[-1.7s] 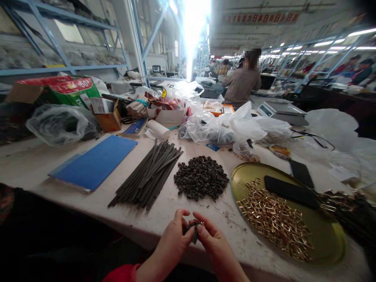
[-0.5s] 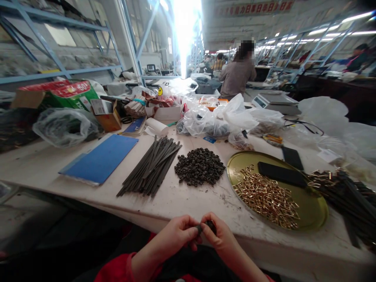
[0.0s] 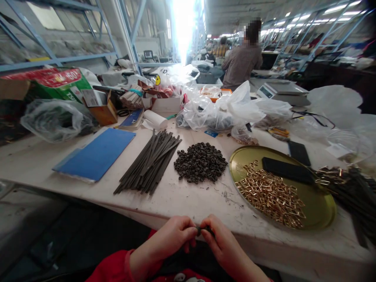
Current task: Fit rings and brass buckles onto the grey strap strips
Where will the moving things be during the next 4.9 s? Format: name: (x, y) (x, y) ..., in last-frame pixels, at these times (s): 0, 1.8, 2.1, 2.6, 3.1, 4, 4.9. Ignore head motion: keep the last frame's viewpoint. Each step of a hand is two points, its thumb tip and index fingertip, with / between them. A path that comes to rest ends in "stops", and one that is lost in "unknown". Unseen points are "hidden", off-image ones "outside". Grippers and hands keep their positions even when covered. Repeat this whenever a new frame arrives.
grey strap with brass buckle: (200, 230) (199, 235) (207, 242) (190, 255) (208, 237) (211, 230) (218, 228)
left hand: (197, 231)/(196, 240) (197, 241)/(200, 249) (204, 246)/(203, 256) (210, 240)/(205, 251) (207, 237)/(207, 255) (208, 235)/(202, 243) (215, 230)/(214, 235)
right hand: (204, 232)/(201, 234) (205, 244)/(198, 237) (212, 246)/(204, 240) (218, 233)/(208, 226) (214, 234)/(205, 222) (227, 231)/(220, 229) (221, 234)/(212, 225)

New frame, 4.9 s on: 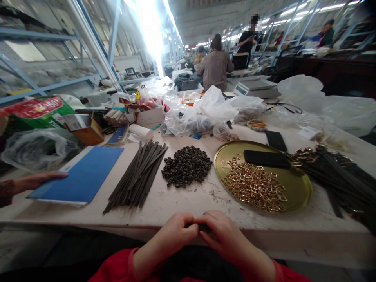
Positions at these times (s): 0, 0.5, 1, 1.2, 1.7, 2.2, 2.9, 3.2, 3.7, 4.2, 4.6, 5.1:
grey strap with brass buckle: (201, 227) (205, 240) (186, 206) (186, 206) (184, 205) (179, 207) stops
grey strap strip: hidden hidden hidden hidden hidden (174, 209) (172, 213) (172, 215) (175, 245) (178, 249) (181, 237) (184, 218)
small dark ring: hidden hidden hidden hidden hidden hidden hidden hidden (198, 209) (201, 218) (200, 209) (201, 211)
left hand: (196, 229)/(196, 235) (198, 247)/(198, 257) (179, 204)/(178, 208) (160, 181)/(161, 184) (153, 164)/(150, 163) (168, 209)/(169, 213) (178, 198)/(186, 202) (177, 201)/(187, 204) (181, 233)/(195, 235) (185, 238)/(198, 240) (187, 229)/(199, 227) (189, 217)/(194, 225)
right hand: (204, 233)/(195, 226) (204, 252)/(197, 249) (209, 207)/(206, 200) (207, 207)/(206, 194) (205, 206)/(205, 194) (210, 192)/(207, 193) (197, 182)/(194, 186) (196, 182)/(190, 181) (198, 216)/(199, 203) (202, 213)/(197, 217) (201, 206)/(198, 207) (201, 209)/(201, 204)

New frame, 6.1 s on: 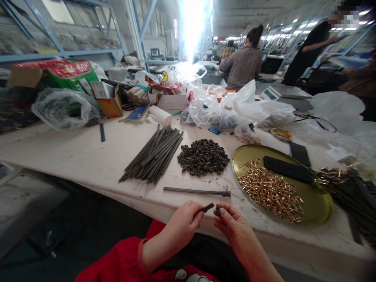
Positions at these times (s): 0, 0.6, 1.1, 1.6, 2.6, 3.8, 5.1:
grey strap strip: (202, 211) (201, 213) (213, 216) (205, 202) (202, 204) (202, 201) (202, 213)
brass buckle: hidden hidden hidden (235, 194) (216, 213) (212, 204) (212, 213)
left hand: (203, 214)/(208, 215) (208, 212)/(207, 222) (209, 223)/(208, 236) (210, 203)/(210, 209) (214, 210)/(210, 216) (215, 206)/(209, 207) (209, 214)/(206, 220)
right hand: (221, 210)/(219, 206) (215, 212)/(214, 208) (218, 217)/(216, 215) (234, 194)/(232, 193) (218, 214)/(214, 219) (214, 210)/(209, 207) (210, 216)/(209, 209)

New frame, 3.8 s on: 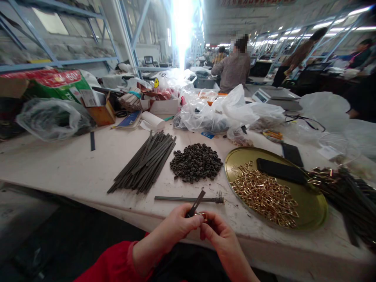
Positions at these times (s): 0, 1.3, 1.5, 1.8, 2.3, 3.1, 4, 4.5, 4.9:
grey strap strip: (191, 212) (191, 225) (191, 224) (193, 221) (194, 223) (195, 218) (193, 233) (194, 224) (194, 236)
brass buckle: (201, 215) (200, 226) (200, 224) (201, 221) (202, 221) (204, 216) (201, 231) (199, 223) (199, 237)
left hand: (204, 218)/(199, 219) (198, 226)/(196, 233) (198, 224)/(195, 232) (197, 222)/(195, 229) (198, 226)/(197, 233) (200, 219)/(198, 224) (201, 237)/(201, 237) (198, 226)/(194, 228) (197, 238)/(195, 239)
right hand: (202, 223)/(199, 218) (198, 230)/(198, 221) (199, 227)/(199, 218) (200, 225)/(200, 217) (202, 226)/(201, 218) (203, 219)/(205, 213) (203, 229)/(201, 230) (211, 229)/(202, 223) (201, 250)/(203, 248)

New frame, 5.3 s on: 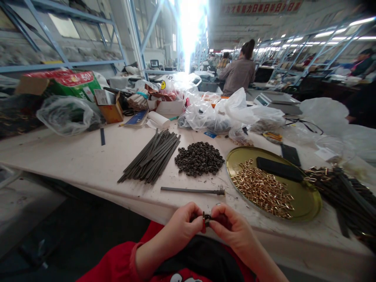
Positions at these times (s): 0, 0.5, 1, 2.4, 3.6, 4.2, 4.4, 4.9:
grey strap strip: (201, 217) (199, 213) (198, 216) (195, 191) (190, 204) (200, 189) (205, 187) (218, 195)
brass buckle: (204, 218) (203, 212) (205, 210) (198, 189) hidden (203, 187) (208, 188) (219, 190)
small dark ring: hidden hidden hidden hidden (195, 203) (205, 188) hidden hidden
left hand: (205, 219)/(202, 222) (202, 215)/(203, 218) (202, 219)/(206, 215) (196, 190)/(198, 194) (191, 207)/(195, 212) (201, 190)/(202, 198) (206, 189)/(212, 187) (217, 198)/(216, 180)
right hand: (210, 223)/(213, 221) (209, 216)/(210, 216) (210, 219)/(207, 213) (205, 174)/(202, 172) (198, 204)/(199, 196) (207, 188)/(204, 187) (208, 184)/(207, 183) (224, 188)/(218, 185)

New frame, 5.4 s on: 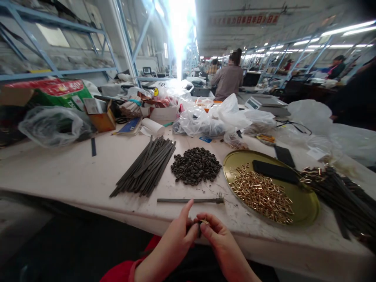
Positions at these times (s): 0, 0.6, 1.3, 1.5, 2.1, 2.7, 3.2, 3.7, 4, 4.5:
grey strap strip: (196, 225) (200, 231) (213, 229) (214, 232) (212, 246) (210, 239) (213, 223) (193, 193) stops
brass buckle: (204, 222) (212, 227) (224, 225) (224, 229) (226, 239) (222, 237) (223, 229) (223, 215) (223, 207) (223, 195)
small dark ring: hidden (206, 228) (214, 229) (214, 233) (214, 246) hidden hidden hidden hidden hidden
left hand: (197, 224)/(192, 201) (203, 234)/(202, 238) (212, 234)/(214, 233) (214, 237)/(215, 235) (211, 253)/(211, 243) (211, 243)/(207, 260) (212, 227)/(210, 233) (182, 174)/(180, 178) (169, 164)/(166, 162) (183, 207)/(192, 207)
right hand: (202, 225)/(197, 218) (205, 229)/(206, 223) (217, 218)/(216, 229) (216, 224)/(216, 234) (218, 234)/(218, 247) (215, 233)/(210, 240) (217, 223)/(209, 222) (211, 199)/(212, 189) (211, 197)/(213, 187) (235, 185)/(230, 181)

